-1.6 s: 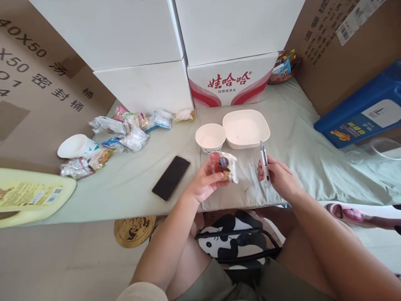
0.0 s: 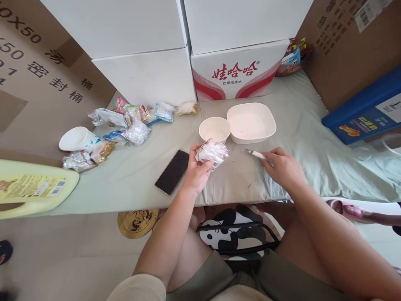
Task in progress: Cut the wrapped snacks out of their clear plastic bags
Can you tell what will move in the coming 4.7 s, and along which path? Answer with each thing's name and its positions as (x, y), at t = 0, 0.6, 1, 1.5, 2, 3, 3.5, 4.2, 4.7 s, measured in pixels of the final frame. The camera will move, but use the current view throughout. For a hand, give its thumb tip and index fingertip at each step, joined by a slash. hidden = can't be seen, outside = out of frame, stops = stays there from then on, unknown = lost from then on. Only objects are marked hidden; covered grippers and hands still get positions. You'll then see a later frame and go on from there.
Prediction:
white utility knife: (262, 156) (272, 161) stops
red and white snack packet: (212, 153) (238, 166) (229, 166) (229, 166) (228, 166) (224, 171) (224, 170) (224, 174) (233, 163)
clear plastic wrap: (213, 152) (238, 167) (226, 164) (231, 166) (228, 166) (227, 171) (227, 170) (233, 172) (231, 168)
left hand: (215, 161)/(201, 146) (238, 172)/(232, 160) (222, 154)/(219, 157) (207, 162)/(202, 149) (214, 159)/(215, 159) (208, 164)/(207, 166) (207, 162)/(202, 163) (206, 160)/(206, 160) (210, 168)/(210, 169)
right hand: (263, 159)/(259, 156) (241, 168)/(241, 157) (244, 168)/(237, 162) (265, 164)/(259, 163) (246, 167)/(243, 165) (247, 177)/(246, 162) (238, 185)/(235, 171) (237, 204)/(234, 206) (238, 184)/(236, 185)

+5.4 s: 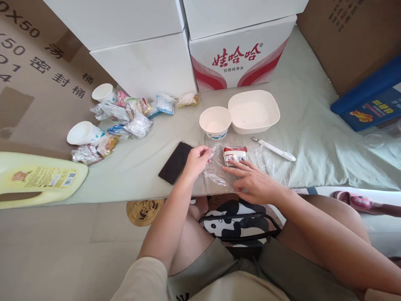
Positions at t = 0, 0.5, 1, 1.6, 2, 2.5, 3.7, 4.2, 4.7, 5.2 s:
red and white snack packet: (235, 156) (234, 157) (262, 133) (246, 115) stops
clear plastic wrap: (231, 165) (232, 171) (237, 166) (230, 168) (224, 177) (236, 164) (242, 164) (243, 163) (241, 160) (239, 156)
left hand: (213, 149)/(213, 154) (224, 152)/(219, 158) (220, 144)/(217, 150) (220, 162)/(217, 161) (200, 157)/(207, 162) (205, 141)/(203, 146) (208, 149)/(205, 140) (205, 150)/(199, 153) (206, 144)/(200, 148) (199, 137)/(199, 154)
right hand: (238, 190)/(239, 194) (240, 167)/(234, 154) (257, 145)/(257, 125) (260, 148)/(266, 134) (246, 165)/(242, 147) (278, 147)/(279, 153) (277, 153)/(279, 140) (290, 154)/(292, 159) (281, 150)/(288, 146) (276, 154)/(284, 161)

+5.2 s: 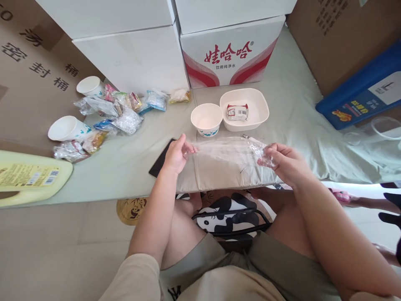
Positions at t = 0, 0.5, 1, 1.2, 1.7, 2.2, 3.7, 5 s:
clear plastic wrap: (229, 153) (230, 148) (228, 149) (229, 148) (228, 145) (228, 148) (229, 173) (231, 166)
left hand: (189, 134)/(190, 151) (199, 149)/(196, 141) (202, 145)/(194, 141) (203, 149)/(195, 139) (202, 149)/(195, 138) (195, 144)/(190, 137) (204, 133)/(225, 147) (223, 151)/(219, 160)
right hand: (263, 150)/(270, 157) (265, 151)/(274, 131) (258, 152)/(267, 133) (260, 153)/(271, 130) (249, 162)/(250, 144) (264, 152)/(264, 155) (231, 159)/(233, 166) (239, 149)/(241, 157)

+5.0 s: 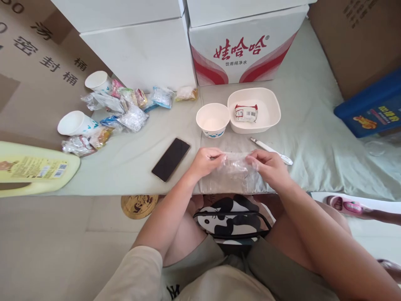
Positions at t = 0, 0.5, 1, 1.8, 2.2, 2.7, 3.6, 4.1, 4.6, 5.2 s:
clear plastic wrap: (236, 171) (242, 164) (240, 158) (239, 157) (240, 145) (244, 147) (223, 127) (214, 119) stops
yellow snack packet: (186, 94) (186, 94) (186, 94) (186, 94) (186, 94) (186, 94) (186, 94) (189, 93) (177, 93) (217, 149)
clear plastic wrap: (185, 93) (185, 93) (185, 93) (185, 93) (185, 93) (185, 93) (185, 93) (188, 91) (175, 92) (220, 147)
left hand: (228, 155)/(223, 164) (230, 161)/(228, 144) (231, 162)/(230, 155) (225, 157)/(220, 153) (233, 153)/(226, 145) (244, 148)/(242, 146) (220, 119)/(222, 115) (191, 94)/(181, 91) (187, 97)/(166, 81) (215, 150)/(215, 139)
right hand: (245, 154)/(247, 162) (249, 155)/(255, 140) (246, 156)/(247, 154) (245, 159)/(252, 152) (247, 153)/(251, 154) (245, 148)/(248, 145) (244, 145)/(243, 150) (243, 146)/(241, 151) (254, 146)/(251, 150) (268, 152)/(263, 151)

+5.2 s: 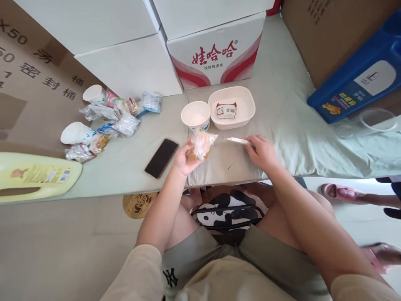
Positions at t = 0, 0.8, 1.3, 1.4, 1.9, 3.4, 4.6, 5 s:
white utility knife: (243, 141) (208, 143) (239, 139) (242, 138) (235, 138) stops
yellow snack packet: (200, 145) (205, 145) (211, 152) (217, 156) (216, 160) (214, 148) (219, 161) (238, 126)
clear plastic wrap: (202, 144) (207, 147) (213, 152) (219, 156) (214, 157) (228, 150) (215, 168) (221, 160)
left hand: (197, 146)/(198, 137) (205, 150)/(197, 136) (206, 156)/(201, 139) (211, 161)/(210, 145) (206, 151)/(206, 155) (197, 148)/(198, 148) (202, 152)/(204, 155) (198, 150)/(199, 158)
right hand: (246, 145)/(244, 145) (221, 149)/(217, 152) (248, 143)/(245, 142) (252, 141)/(249, 138) (227, 161)/(218, 148) (242, 147)/(240, 147) (225, 165)/(215, 155) (240, 133)/(237, 118)

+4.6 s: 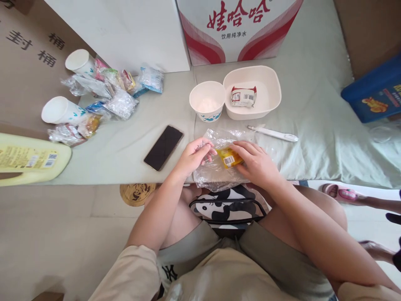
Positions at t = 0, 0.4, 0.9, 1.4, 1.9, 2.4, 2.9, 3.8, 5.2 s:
yellow snack packet: (231, 156) (263, 117) (242, 109) stops
clear plastic wrap: (224, 164) (231, 155) (228, 154) (227, 156) (226, 159) (222, 158) (225, 153) (232, 145) (240, 161)
left hand: (212, 145)/(213, 148) (207, 142)/(206, 151) (211, 148)/(210, 153) (211, 147)/(211, 151) (210, 147)/(210, 150) (200, 145)/(197, 136) (216, 193)/(219, 177) (200, 134)/(197, 138) (209, 152)/(214, 141)
right hand: (237, 162)/(226, 149) (262, 126)/(262, 107) (248, 112)/(245, 104) (248, 114)/(242, 121) (249, 113)/(242, 115) (244, 168)/(238, 164) (251, 166)/(254, 171) (266, 141)/(270, 144) (271, 160)/(269, 136)

